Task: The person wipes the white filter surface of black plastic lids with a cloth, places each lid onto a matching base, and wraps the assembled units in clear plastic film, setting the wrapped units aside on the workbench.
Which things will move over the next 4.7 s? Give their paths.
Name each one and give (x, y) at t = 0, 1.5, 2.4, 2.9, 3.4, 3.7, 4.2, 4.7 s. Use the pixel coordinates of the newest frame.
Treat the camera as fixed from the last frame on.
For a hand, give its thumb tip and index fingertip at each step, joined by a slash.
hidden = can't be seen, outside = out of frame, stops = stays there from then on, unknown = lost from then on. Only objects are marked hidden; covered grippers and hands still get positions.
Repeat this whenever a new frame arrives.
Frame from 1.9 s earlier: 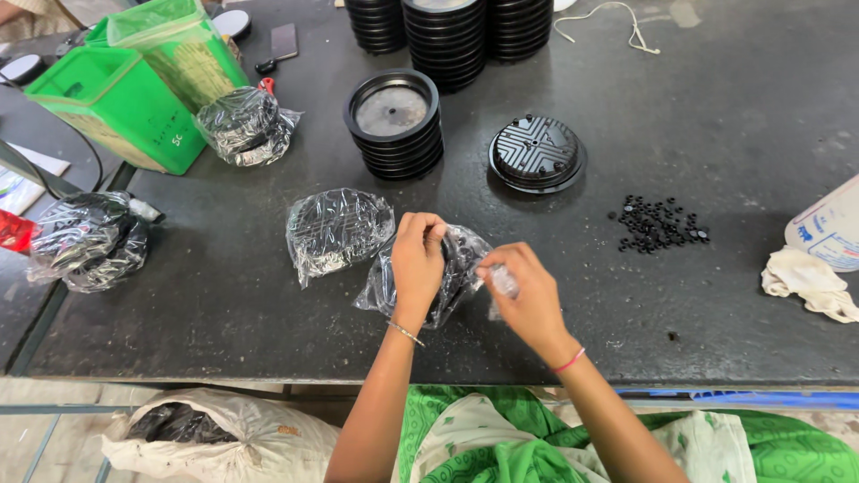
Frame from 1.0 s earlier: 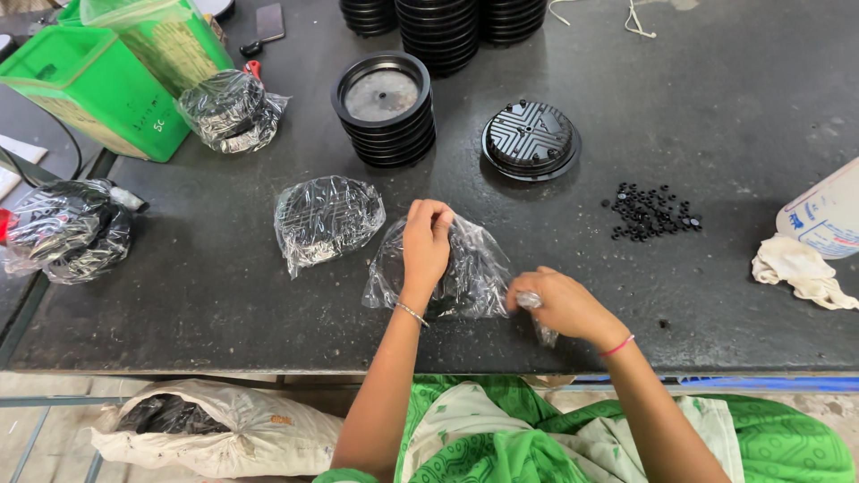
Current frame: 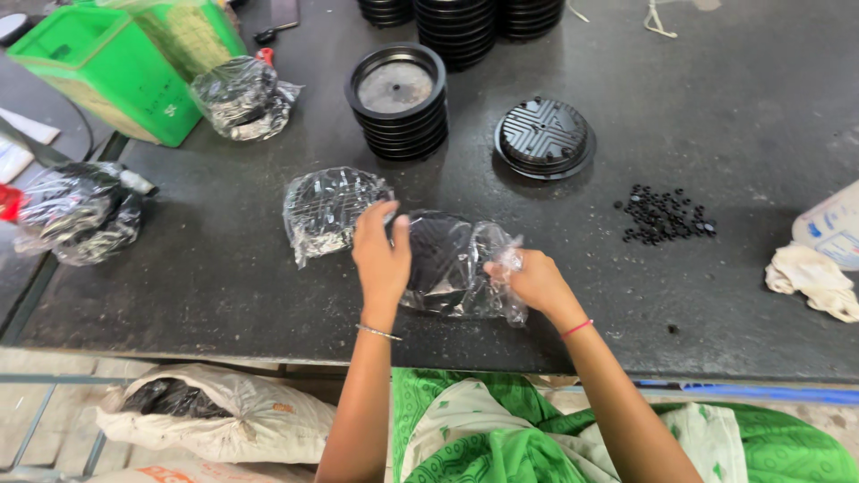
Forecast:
black patterned lid and base set: (440, 262) (461, 191) stops
smaller black patterned lid and base set: (334, 209) (334, 209) (334, 209) (337, 215) (376, 253) (375, 251) (376, 246) (389, 258)
crumpled clear plastic wad: (509, 275) (448, 299) (505, 306) (469, 309) (473, 307) (482, 303) (479, 285) (486, 275)
clear plastic wrapper: (454, 268) (448, 299) (505, 306) (469, 309) (473, 307) (482, 303) (479, 285) (486, 275)
clear plastic wrapper: (331, 213) (331, 213) (331, 213) (334, 216) (374, 255) (373, 254) (377, 250) (398, 258)
left hand: (405, 224)/(397, 211) (432, 274)/(421, 273) (456, 265)/(420, 236) (391, 242)/(386, 242) (430, 311)/(419, 304) (418, 287)/(412, 271) (404, 257)/(402, 255) (399, 244)/(396, 244)
right hand: (491, 269)/(498, 272) (438, 326)/(443, 252) (446, 320)/(443, 264) (427, 333)/(440, 299) (464, 302)/(458, 289) (457, 310)/(431, 285) (464, 298)/(451, 286) (469, 274)/(465, 266)

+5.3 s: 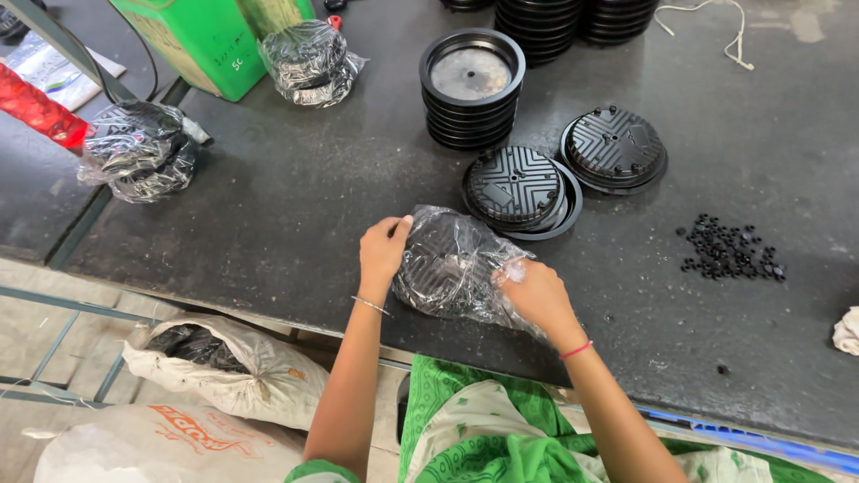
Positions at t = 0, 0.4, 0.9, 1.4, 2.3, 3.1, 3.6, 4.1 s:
smaller black patterned lid and base set: (447, 264) (446, 269) (407, 209) stops
crumpled clear plastic wad: (515, 278) (508, 316) (465, 274) (489, 325) hidden hidden hidden hidden
clear plastic wrapper: (515, 278) (508, 316) (465, 274) (489, 325) hidden hidden hidden hidden
clear plastic wrapper: (450, 267) (379, 268) (362, 265) (480, 300) hidden hidden hidden hidden
left hand: (405, 221)/(402, 223) (289, 240)/(305, 238) (361, 291)/(338, 265) (469, 318)/(485, 306) (526, 327)/(520, 301) (497, 332)/(498, 323) (507, 331)/(504, 320) (538, 335)/(521, 305)
right hand: (497, 278)/(509, 274) (494, 284)/(496, 286) (457, 237)/(459, 237) (475, 356)/(498, 308) (571, 355)/(564, 336) unknown

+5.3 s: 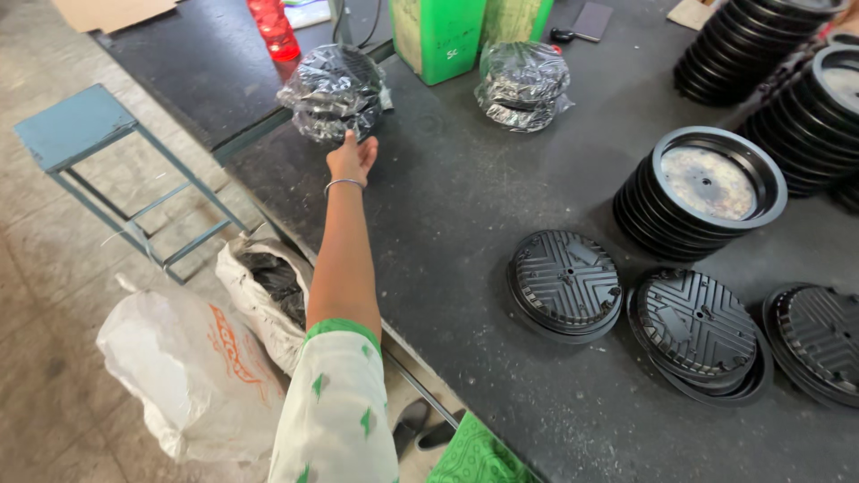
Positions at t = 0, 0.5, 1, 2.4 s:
black patterned lid and base set: (698, 333) (698, 333) (698, 333) (661, 321)
smaller black patterned lid and base set: (565, 284) (565, 284) (565, 284) (530, 234)
plastic-wrapped stack of black lids: (334, 94) (337, 94) (382, 136) (429, 196)
left hand: (350, 110)/(365, 122) (368, 129)/(376, 126) (421, 175)/(430, 179) (558, 289)/(579, 255)

